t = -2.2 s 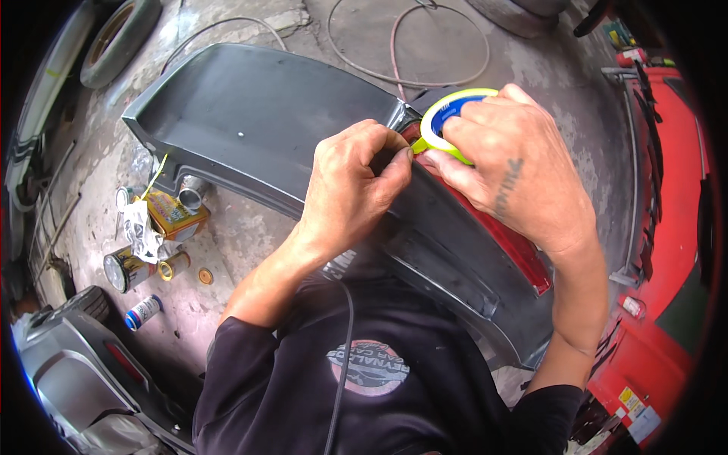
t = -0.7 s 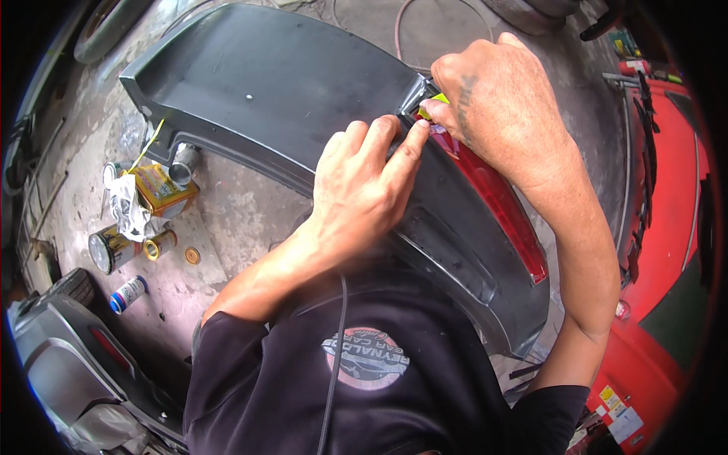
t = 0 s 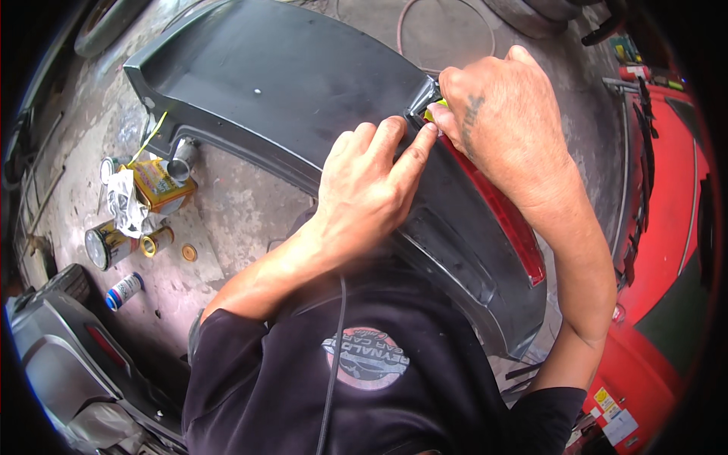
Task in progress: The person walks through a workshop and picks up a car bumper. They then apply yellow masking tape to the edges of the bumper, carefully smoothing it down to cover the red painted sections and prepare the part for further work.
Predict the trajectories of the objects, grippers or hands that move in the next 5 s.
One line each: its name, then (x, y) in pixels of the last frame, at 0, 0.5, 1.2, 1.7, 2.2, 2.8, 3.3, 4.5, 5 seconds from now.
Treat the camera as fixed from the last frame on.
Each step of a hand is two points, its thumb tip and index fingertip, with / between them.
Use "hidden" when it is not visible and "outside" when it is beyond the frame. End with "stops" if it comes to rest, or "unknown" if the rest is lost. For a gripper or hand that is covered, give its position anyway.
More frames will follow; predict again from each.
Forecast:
yellow masking tape roll: (440, 107) (438, 109) (448, 110) (456, 108) (489, 108) hidden hidden hidden hidden
left hand: (402, 167)/(432, 130) (417, 162)/(425, 125) (419, 161)/(427, 122) (412, 159)/(425, 128) (420, 134)/(417, 127) (422, 127)/(418, 127) (403, 132)/(403, 127) (402, 159)/(425, 125) (403, 159)/(422, 123)
right hand: (451, 105)/(457, 105) (451, 108)/(457, 108) (455, 111)/(467, 111) (450, 108)/(470, 111) (462, 123)/(483, 125) (462, 119)/(464, 112) (450, 101)/(456, 94) (439, 99)/(446, 90) (437, 100)/(444, 90)

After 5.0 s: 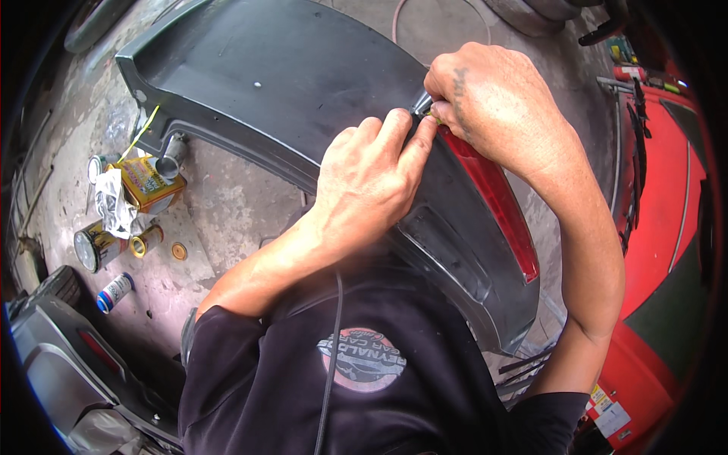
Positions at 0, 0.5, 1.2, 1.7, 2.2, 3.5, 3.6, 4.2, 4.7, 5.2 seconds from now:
dark grey car bumper with red light: (381, 127) (379, 127) (390, 122) (392, 124) (393, 124) (403, 116) stops
yellow masking tape roll: hidden hidden (487, 99) (489, 97) (506, 103) (515, 111) (514, 111) (515, 111) (514, 115) (515, 124)
left hand: (404, 158)/(426, 123) (403, 157)/(425, 118) (401, 160)/(425, 121) (408, 156)/(432, 119) (399, 156)/(432, 110) (396, 141)/(435, 103) (397, 137)/(438, 103) (405, 134)/(437, 106) (399, 126)/(433, 104) (395, 132)/(433, 106)
right hand: (442, 100)/(449, 90) (442, 101)/(454, 91) (481, 101)/(495, 89) (474, 96)/(499, 91) (524, 124)/(507, 84) (520, 106)/(505, 82) (519, 106)/(505, 82) (516, 107)/(503, 84) (514, 108)/(501, 87) (509, 109)/(497, 93)

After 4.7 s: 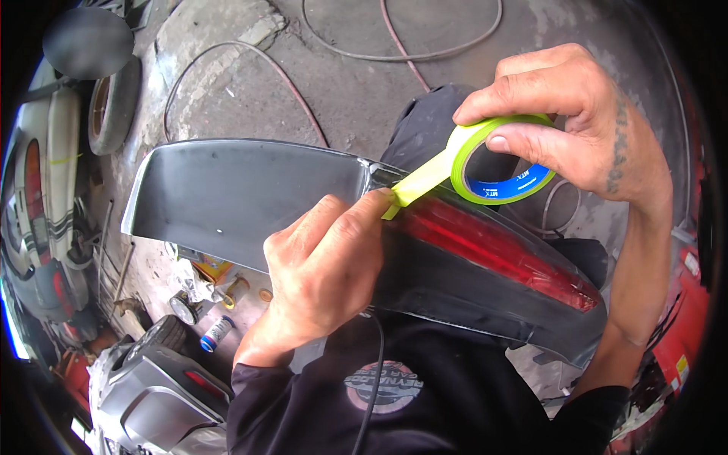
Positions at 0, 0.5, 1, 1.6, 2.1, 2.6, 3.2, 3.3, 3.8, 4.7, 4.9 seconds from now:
dark grey car bumper with red light: (355, 218) (357, 219) (359, 218) (360, 219) (359, 226) (364, 224) (366, 219) (367, 217) (368, 215) (370, 209) (373, 214)
yellow masking tape roll: (504, 159) (512, 169) (517, 169) (527, 168) (532, 182) (531, 186) (531, 175) (535, 180) (549, 198) (560, 219) (575, 236)
left hand: (360, 223)/(382, 193) (360, 228)/(384, 192) (350, 218)/(393, 185) (347, 207)/(373, 178) (388, 226)/(390, 189) (385, 219)/(397, 198) (375, 211)/(394, 182) (374, 211)/(392, 182) (369, 225)/(387, 182) (374, 223)/(397, 196) (375, 239)/(396, 194)
right hand: (504, 145)/(472, 120) (498, 145)/(473, 129) (503, 147)/(478, 126) (518, 166)/(487, 134) (518, 171)/(496, 141) (524, 170)/(496, 137) (552, 163)/(512, 122) (556, 175)/(515, 127) (555, 192)/(518, 156) (596, 242)/(569, 203) (596, 256)/(572, 223)

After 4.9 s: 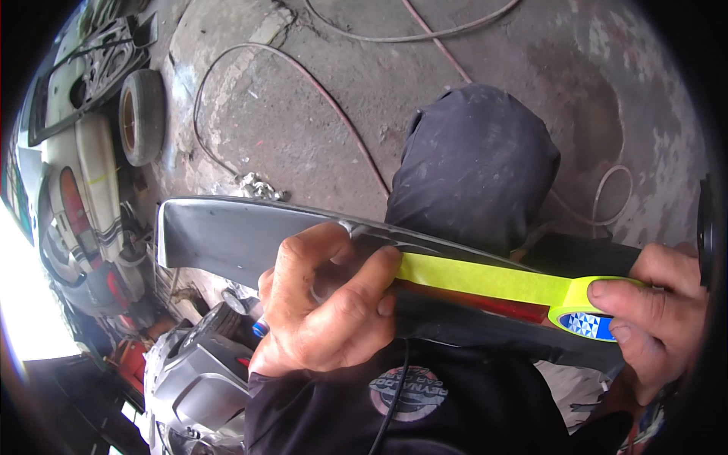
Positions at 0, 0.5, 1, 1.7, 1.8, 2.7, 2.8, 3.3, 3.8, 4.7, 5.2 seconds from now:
dark grey car bumper with red light: (370, 271) (373, 274) (373, 273) (361, 317) (361, 326) (359, 362) (365, 363) (374, 349) (358, 361) (359, 366) (352, 364)
yellow masking tape roll: (601, 309) (603, 332) (594, 332) (582, 393) (573, 402) (512, 451) (511, 451) (501, 452) outside outside (599, 443)
left hand: (376, 290)/(391, 254) (373, 288)/(391, 260) (392, 293)/(402, 250) (316, 245)/(313, 247) (309, 257)/(308, 256) (285, 330)/(289, 308) (281, 328)/(288, 309) (273, 334)/(280, 292) (295, 324)/(295, 319) (347, 352)/(327, 330) (343, 349)/(323, 334)
right hand: (619, 337)/(601, 295) (605, 367)/(592, 335) (620, 365)/(613, 327) (582, 411)/(570, 422) (571, 422)/(559, 436) outside outside outside outside outside outside

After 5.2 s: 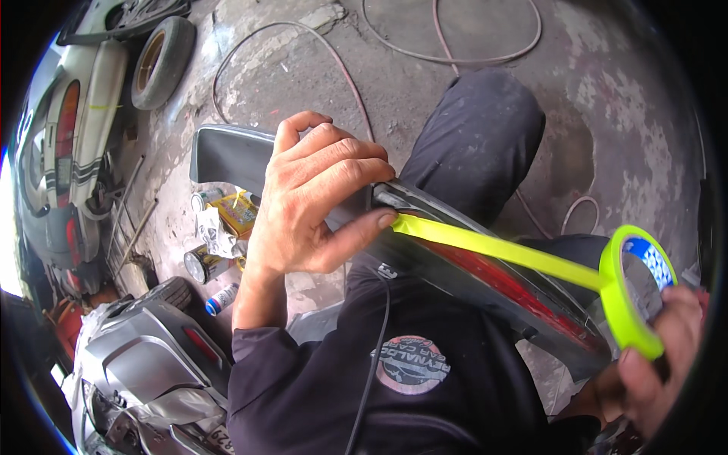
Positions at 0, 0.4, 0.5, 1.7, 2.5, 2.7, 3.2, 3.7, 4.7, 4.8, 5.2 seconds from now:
dark grey car bumper with red light: (398, 230) (398, 227) (398, 226) (406, 223) (410, 217) (410, 218) (413, 218) (409, 218) (420, 227) stops
yellow masking tape roll: (637, 290) (630, 257) (630, 260) (595, 317) (572, 346) (581, 349) (587, 344) (587, 336) (583, 353) stops
left hand: (386, 218)/(387, 176) (392, 215)/(388, 177) (393, 213)/(386, 177) (404, 220)/(373, 176) (410, 211)/(367, 179) (411, 210)/(370, 177) (412, 208)/(372, 174) (409, 215)/(365, 169) (411, 235)/(395, 183) (412, 237)/(397, 183) (410, 218)/(402, 179)
right hand: (630, 364)/(641, 338) (642, 311)/(637, 292) (642, 312)/(637, 294) (602, 352)/(592, 327) (561, 391)/(551, 384) (570, 385)/(563, 367) (578, 358)/(569, 335) (578, 358)/(572, 324) (569, 380)/(566, 361) (570, 377)/(564, 356) (572, 372)/(559, 350)

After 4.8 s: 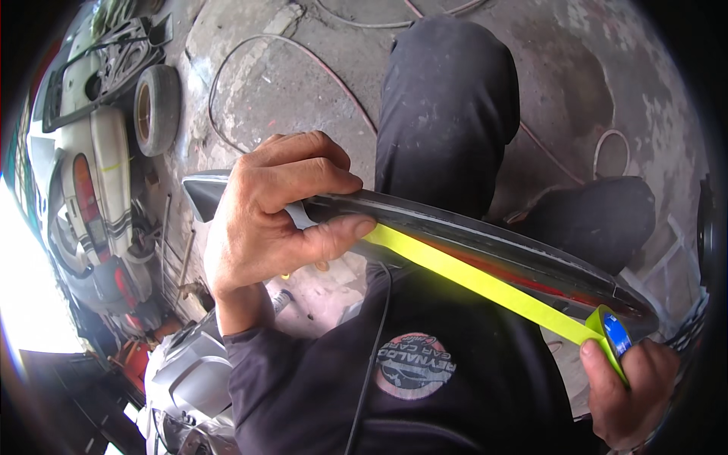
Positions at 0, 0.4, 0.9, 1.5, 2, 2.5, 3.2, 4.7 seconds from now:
dark grey car bumper with red light: (381, 227) (374, 229) (372, 222) (371, 244) (360, 247) (382, 235) (375, 239) (402, 185)
yellow masking tape roll: (611, 341) (607, 343) (616, 326) (607, 360) (597, 370) (559, 425) (561, 401) (652, 269)
left hand: (370, 240)/(345, 188) (352, 226)/(345, 184) (338, 211)/(342, 171) (347, 283)/(331, 211) (337, 249)/(328, 209) (351, 239)/(333, 189) (348, 239)/(325, 192) (372, 219)/(378, 159)
right hand: (597, 366)/(583, 346) (598, 361)/(579, 338) (611, 358)/(599, 326) (595, 380)/(585, 373) (585, 397)/(566, 381) (533, 454)/outside (536, 428)/(523, 430) (652, 287)/(635, 268)

